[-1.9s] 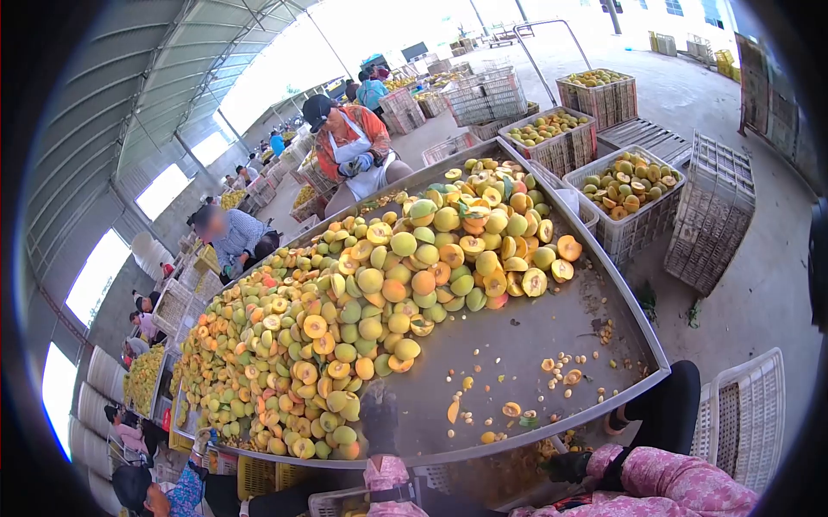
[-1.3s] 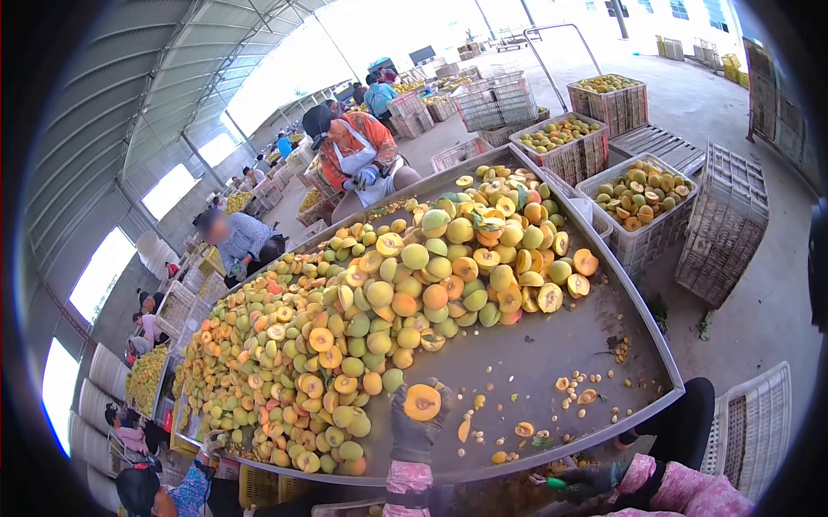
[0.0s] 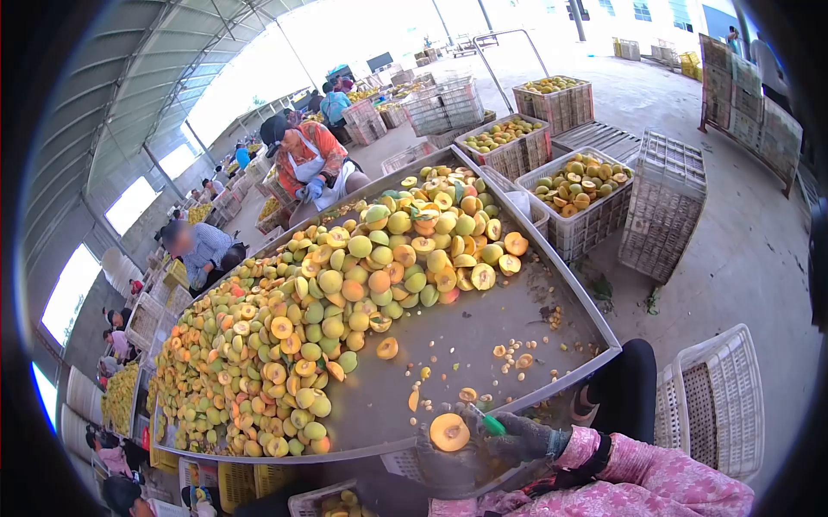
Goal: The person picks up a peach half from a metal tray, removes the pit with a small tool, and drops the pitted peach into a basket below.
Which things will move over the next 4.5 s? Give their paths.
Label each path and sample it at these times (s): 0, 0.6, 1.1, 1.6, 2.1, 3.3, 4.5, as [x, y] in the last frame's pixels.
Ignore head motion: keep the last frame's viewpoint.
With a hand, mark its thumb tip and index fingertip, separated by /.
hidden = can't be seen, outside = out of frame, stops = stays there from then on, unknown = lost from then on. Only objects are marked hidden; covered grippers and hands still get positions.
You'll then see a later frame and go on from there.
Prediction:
green-handled pitting tool: [490, 421] [479, 444] [475, 451] [471, 452] [475, 446] [498, 440] [489, 414]
yellow-orange peach half: [387, 348] [387, 348] [387, 348] [387, 348] [387, 348] [387, 348] [426, 404]
left hand: [464, 424]/[442, 415] [442, 430]/[444, 418] [437, 432]/[458, 420] [426, 432]/[443, 418] [441, 429]/[452, 417] [324, 447]/[332, 447] [434, 399]/[426, 381]
right hand: [487, 445]/[478, 429] [486, 461]/[475, 443] [487, 466]/[478, 450] [468, 467]/[464, 468] [478, 452]/[475, 460] [503, 449]/[492, 447] [498, 414]/[481, 422]

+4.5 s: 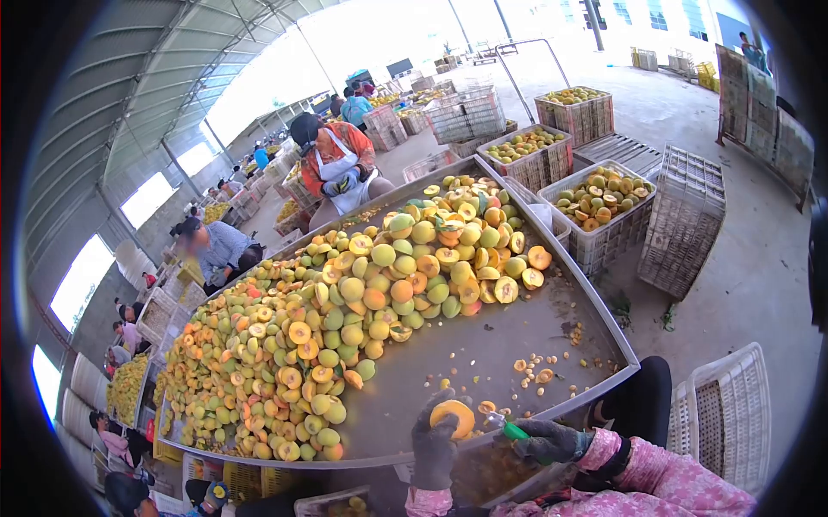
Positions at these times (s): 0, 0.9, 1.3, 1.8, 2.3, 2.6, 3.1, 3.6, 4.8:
green-handled pitting tool: [511, 429] [490, 454] [489, 462] [489, 468] [482, 470] [487, 470] [490, 478] [505, 471] [485, 484]
yellow-orange peach half: [452, 419] [468, 456] [468, 463] [471, 463] [461, 455] [469, 454] [463, 456] [439, 461] [466, 468]
left hand: [457, 413]/[449, 394] [440, 441]/[467, 428] [453, 447]/[472, 440] [478, 458]/[464, 443] [440, 442]/[457, 430] [447, 440]/[468, 432] [451, 442]/[468, 436] [413, 456]/[433, 439] [448, 459]/[461, 449]
right hand: [520, 429]/[502, 437] [499, 456]/[483, 434] [506, 454]/[490, 439] [509, 483]/[489, 465] [480, 486]/[478, 487] [487, 487]/[483, 487] [496, 489]/[487, 486] [510, 490]/[503, 479] [501, 492]/[488, 481]

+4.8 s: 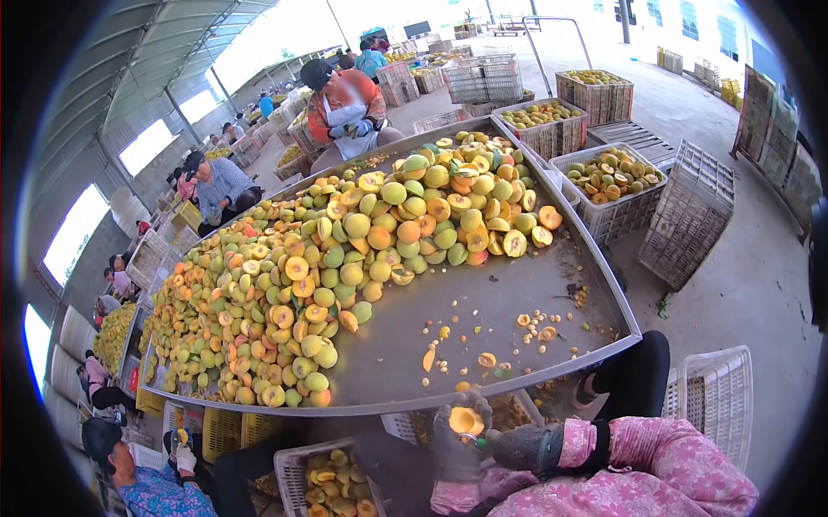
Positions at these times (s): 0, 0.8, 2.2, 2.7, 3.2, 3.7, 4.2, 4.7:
green-handled pitting tool: [480, 442] hidden [503, 405] [493, 412] [484, 416] [478, 427] stops
orange peach half: [348, 321] hidden [476, 396] [475, 403] [473, 407] [470, 418] [468, 413] [472, 421]
left hand: [448, 409]/[462, 400] [365, 296]/[354, 291] [464, 385]/[472, 371] [449, 387]/[467, 374] [461, 392]/[469, 385] [473, 405]/[472, 396] [450, 395]/[464, 389] [470, 406]/[478, 399]
right hand: [496, 452]/[483, 439] [528, 425]/[522, 421] [507, 419]/[503, 401] [498, 435]/[492, 409] [501, 433]/[485, 410] [495, 453]/[490, 436] [482, 451]/[472, 441] [489, 443]/[476, 443]

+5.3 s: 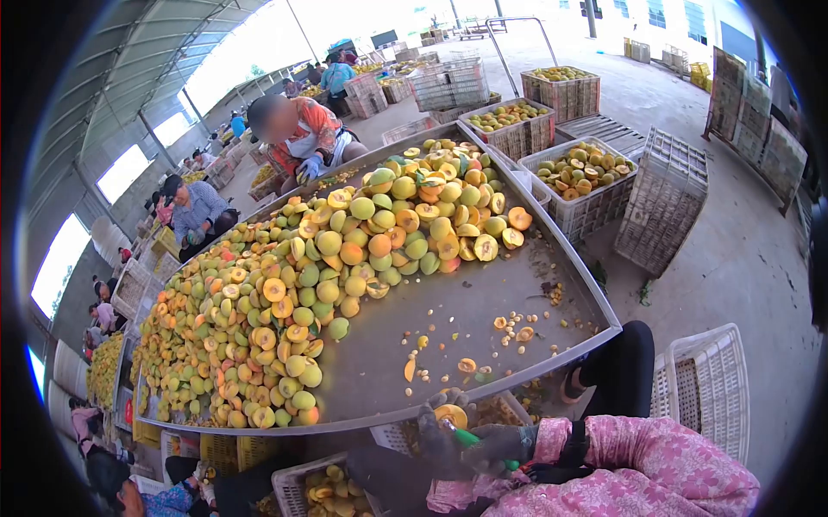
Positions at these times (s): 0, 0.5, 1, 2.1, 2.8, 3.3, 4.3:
green-handled pitting tool: [466, 437] [476, 436] [488, 431] [462, 452] [503, 432] [506, 428] [455, 401]
orange peach half: [450, 419] [462, 420] [426, 432] [440, 438] hidden hidden hidden
yellow peach half: hidden hidden [295, 366] [295, 366] [295, 366] [296, 362] [436, 398]
left hand: [422, 407]/[438, 395] [439, 408]/[454, 396] [400, 428]/[417, 410] [412, 427]/[434, 413] [303, 437]/[297, 434] [288, 358]/[288, 349] [415, 384]/[430, 370]
right hand: [464, 455]/[469, 458] [476, 445]/[473, 453] [494, 436]/[483, 436] [465, 468]/[463, 454] [511, 440]/[506, 441] [507, 440]/[502, 428] [458, 411]/[439, 396]

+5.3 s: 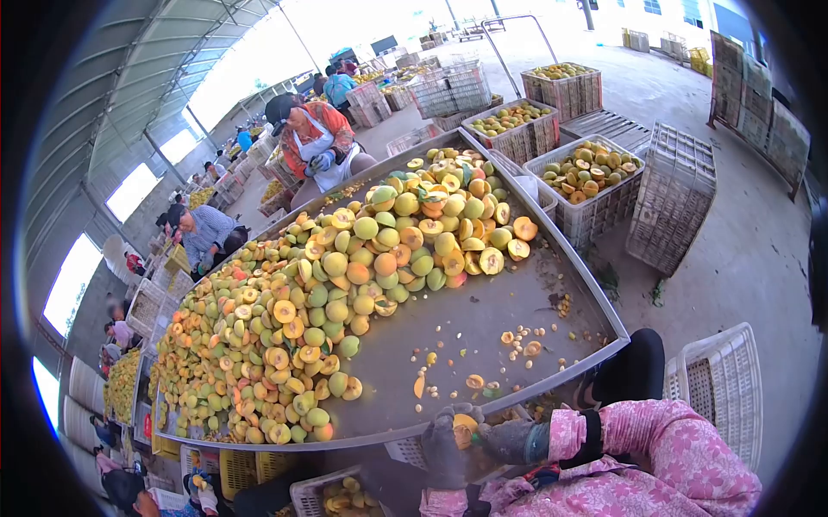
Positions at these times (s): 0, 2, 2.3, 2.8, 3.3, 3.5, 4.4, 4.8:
green-handled pitting tool: [475, 438] [499, 449] [513, 435] [459, 416] [473, 418] [474, 421] [474, 431] [473, 437]
large yellow peach half: [352, 388] [352, 388] [361, 389] [416, 416] [450, 426] [455, 427] [459, 431] [459, 434]
left hand: [463, 421]/[458, 410] [326, 401]/[321, 395] [341, 367]/[329, 360] [414, 410]/[409, 394] [458, 417]/[449, 404] [447, 416]/[445, 404] [443, 418]/[461, 410] [467, 424]/[462, 413]
right hand: [485, 434]/[474, 431] [504, 457]/[491, 450] [521, 441]/[512, 434] [464, 431]/[449, 420] [471, 428]/[453, 406] [475, 426]/[459, 407] [480, 431]/[464, 417] [488, 453]/[470, 434]

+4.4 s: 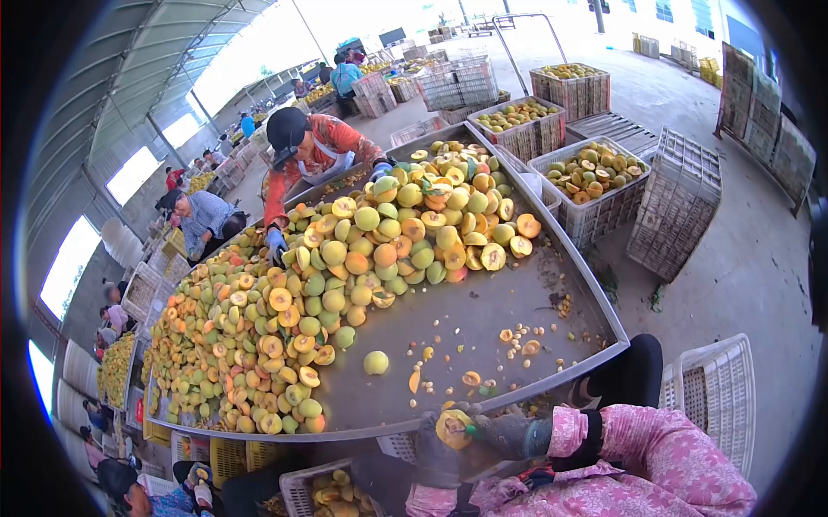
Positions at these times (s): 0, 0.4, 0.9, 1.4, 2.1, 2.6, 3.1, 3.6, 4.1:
green-handled pitting tool: [470, 429] [468, 435] [463, 440] [461, 442] [468, 452] [462, 450] [464, 452] [487, 438] [493, 448]
large yellow peach half: [453, 428] [453, 431] [450, 432] [447, 431] [458, 436] [450, 432] [453, 434] [428, 446] [442, 447]
left hand: [439, 414]/[457, 407] [462, 422]/[458, 410] [469, 427]/[463, 416] [435, 416]/[451, 411] [437, 419]/[466, 418] [441, 426]/[442, 415] [430, 423]/[456, 415] [413, 438]/[428, 420] [418, 437]/[439, 420]
right hand: [475, 429]/[460, 414] [482, 452]/[464, 432] [466, 449]/[459, 441] [468, 459]/[460, 456] [469, 465]/[468, 466] [460, 466]/[462, 467] [462, 469]/[463, 470] [497, 449]/[484, 441] [492, 461]/[482, 445]

